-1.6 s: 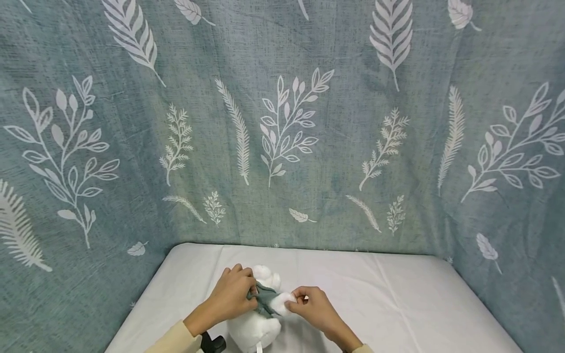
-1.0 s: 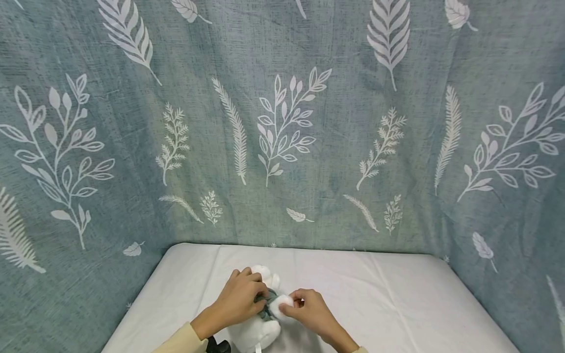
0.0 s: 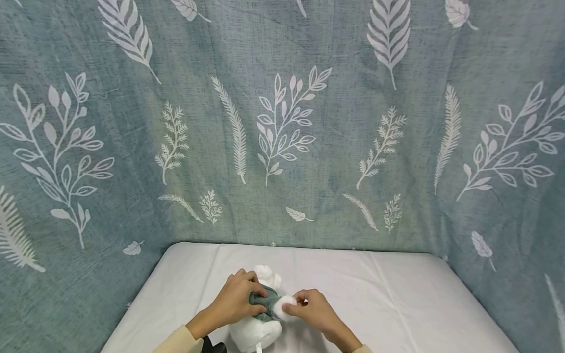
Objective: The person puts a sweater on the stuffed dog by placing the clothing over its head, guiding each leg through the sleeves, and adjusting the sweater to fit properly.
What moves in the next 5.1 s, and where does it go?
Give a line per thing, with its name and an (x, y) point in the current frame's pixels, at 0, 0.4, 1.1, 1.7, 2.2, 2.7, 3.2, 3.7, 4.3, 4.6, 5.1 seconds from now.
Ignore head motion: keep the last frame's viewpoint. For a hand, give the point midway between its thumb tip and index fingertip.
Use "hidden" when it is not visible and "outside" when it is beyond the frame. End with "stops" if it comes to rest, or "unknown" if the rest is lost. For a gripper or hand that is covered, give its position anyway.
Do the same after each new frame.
small green sweater: (266, 303) (267, 303) (276, 305) (278, 303) (278, 298) (268, 293) (266, 292) (268, 289) (263, 294) stops
left hand: (275, 301) (271, 300) (280, 294) (275, 294) (270, 293) (261, 297) (259, 295) (265, 289) (262, 283) (260, 290) (267, 285)
right hand: (292, 303) (297, 306) (298, 311) (303, 312) (296, 303) (283, 299) (273, 302) (271, 298) (274, 289) (277, 293) (279, 292)

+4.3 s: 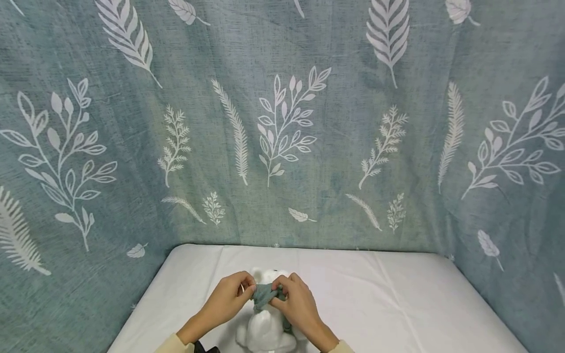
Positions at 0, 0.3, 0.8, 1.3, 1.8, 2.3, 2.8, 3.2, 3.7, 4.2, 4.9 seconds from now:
small green sweater: (266, 295) (266, 297) (269, 298) (270, 299) (269, 300) (273, 307) (273, 301) (271, 302) (272, 302) (270, 302) (271, 307)
left hand: (265, 284) (262, 292) (269, 287) (270, 294) (272, 294) (265, 286) (266, 293) (263, 292) (265, 287) (266, 289) (268, 295)
right hand: (277, 290) (280, 295) (282, 294) (279, 303) (281, 300) (296, 311) (279, 305) (284, 306) (283, 302) (284, 294) (279, 290)

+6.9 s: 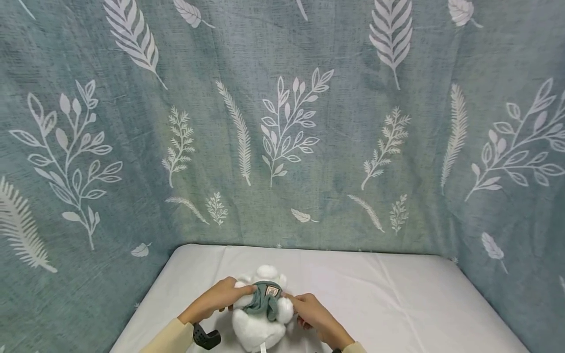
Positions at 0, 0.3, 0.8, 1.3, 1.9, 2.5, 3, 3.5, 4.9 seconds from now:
white stuffed dog: (263, 310) (263, 311) (270, 296) (286, 287) (288, 293) (289, 298) (290, 300) (290, 302) (292, 311)
small green sweater: (266, 299) (266, 300) (271, 298) (285, 300) (289, 314) (290, 323) (290, 322) (290, 324) (297, 320)
left hand: (256, 289) (258, 289) (271, 284) (284, 281) (286, 291) (289, 290) (278, 279) (304, 266) (306, 286)
right hand: (290, 297) (287, 299) (289, 286) (301, 281) (304, 288) (304, 290) (314, 291) (319, 296) (321, 298)

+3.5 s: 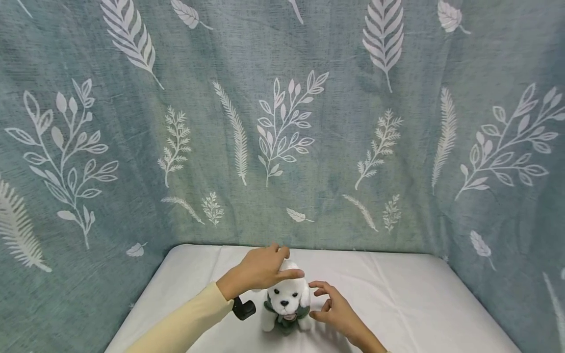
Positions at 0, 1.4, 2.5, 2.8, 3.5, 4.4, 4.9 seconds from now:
white stuffed dog: (286, 299) (288, 308) (279, 308) (275, 308) stops
small green sweater: (286, 321) (293, 317) (279, 315) (275, 315) (282, 314) (281, 315) (274, 319)
left hand: (300, 264) (302, 284) (287, 286) (287, 286) (281, 287) stops
right hand: (314, 294) (316, 296) (306, 297) (297, 298) (310, 303) (297, 294) (288, 305)

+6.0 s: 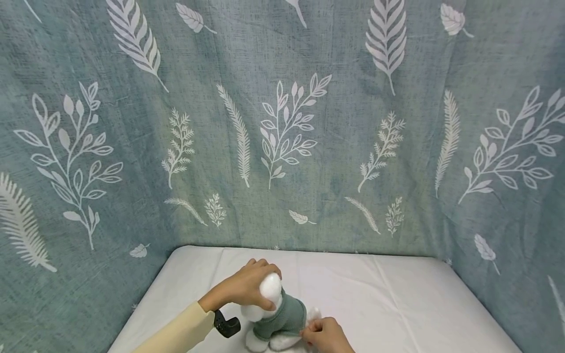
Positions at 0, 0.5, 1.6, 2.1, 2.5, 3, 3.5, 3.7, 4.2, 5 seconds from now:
white stuffed dog: (276, 312) (275, 313) (275, 312) (276, 312) (275, 311) (272, 309) (274, 307) (276, 307) (286, 299) (297, 293)
small green sweater: (284, 316) (283, 317) (284, 316) (285, 317) (284, 316) (280, 316) (283, 313) (285, 314) (276, 317) (299, 317)
left hand: (284, 288) (283, 288) (283, 289) (283, 289) (283, 277) (268, 275) (279, 283) (281, 286) (281, 287) (296, 284)
right hand: (312, 332) (311, 313) (307, 300) (302, 297) (303, 294) (289, 324) (283, 328) (285, 325) (295, 308) (314, 291)

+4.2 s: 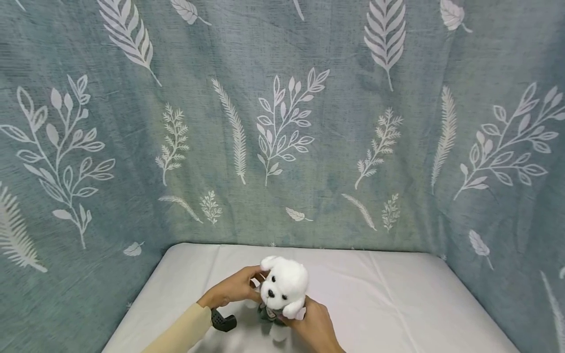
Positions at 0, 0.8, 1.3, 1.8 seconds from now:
white stuffed dog: (283, 296) (294, 290) (300, 291) (304, 292)
small green sweater: (273, 315) (296, 314) (302, 314) (304, 317)
left hand: (278, 285) (293, 281) (299, 283) (301, 284)
right hand: (292, 306) (311, 289) (319, 291) (323, 296)

